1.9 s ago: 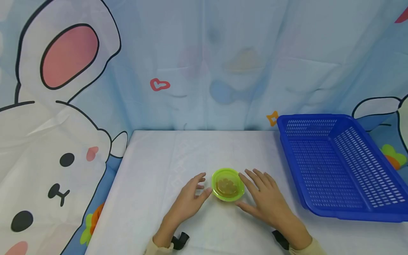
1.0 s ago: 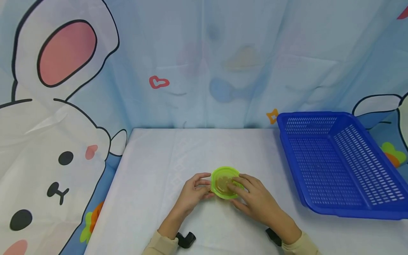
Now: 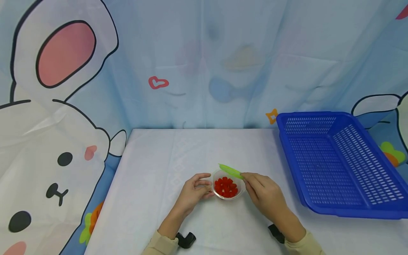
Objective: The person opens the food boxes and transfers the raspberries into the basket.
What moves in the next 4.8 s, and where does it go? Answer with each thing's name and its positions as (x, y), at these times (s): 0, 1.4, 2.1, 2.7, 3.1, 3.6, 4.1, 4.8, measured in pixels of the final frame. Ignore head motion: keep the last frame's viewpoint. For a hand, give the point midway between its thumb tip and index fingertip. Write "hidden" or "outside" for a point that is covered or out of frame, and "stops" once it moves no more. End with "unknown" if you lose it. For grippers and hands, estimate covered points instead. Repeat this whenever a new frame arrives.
green round lid: (231, 171) (234, 153) stops
red raspberry: hidden hidden hidden hidden hidden (227, 179) (235, 170) (278, 131)
right hand: (253, 176) (259, 151) (245, 166) (237, 177) (236, 179) (238, 178) (247, 170) (289, 132)

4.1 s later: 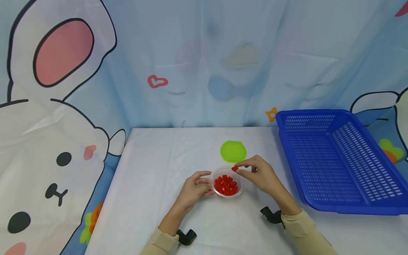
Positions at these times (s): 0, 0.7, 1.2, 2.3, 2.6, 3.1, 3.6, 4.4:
red raspberry: (235, 169) (278, 129) (292, 124) (291, 137) stops
right hand: (247, 168) (289, 130) (302, 125) (301, 126) (299, 122) (276, 136) (258, 154) (239, 179)

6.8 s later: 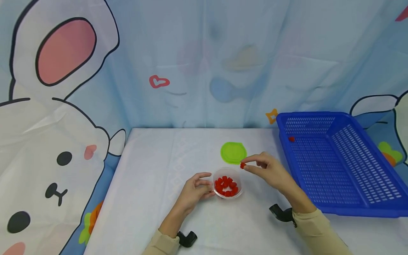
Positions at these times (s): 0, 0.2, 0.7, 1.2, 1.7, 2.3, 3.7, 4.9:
red raspberry: (243, 165) (258, 155) (297, 128) (294, 139) (293, 144) (296, 150) stops
right hand: (254, 164) (268, 154) (306, 128) (303, 137) (299, 141) (296, 134) (238, 181) (237, 188)

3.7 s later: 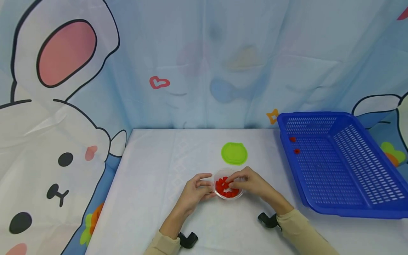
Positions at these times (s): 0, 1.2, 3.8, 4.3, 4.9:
red raspberry: hidden (226, 191) (295, 143) stops

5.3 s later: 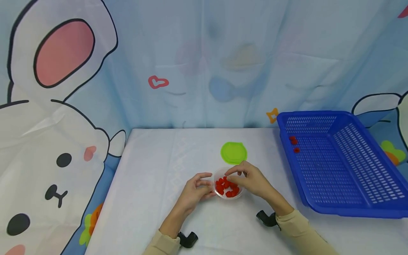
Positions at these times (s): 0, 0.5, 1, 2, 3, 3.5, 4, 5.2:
red raspberry: hidden hidden (220, 187) (233, 173) (297, 136) (298, 142) (295, 140) (295, 140)
right hand: (238, 175) (232, 185) (231, 186) (245, 173) (307, 137) (308, 143) (310, 139) (244, 172)

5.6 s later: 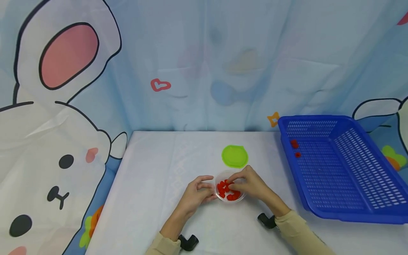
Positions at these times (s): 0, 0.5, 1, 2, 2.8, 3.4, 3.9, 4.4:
red raspberry: hidden hidden (227, 188) (230, 183) (278, 147) (299, 139) (295, 148) (296, 149)
right hand: (239, 184) (238, 187) (238, 187) (241, 182) (289, 147) (308, 138) (304, 146) (303, 137)

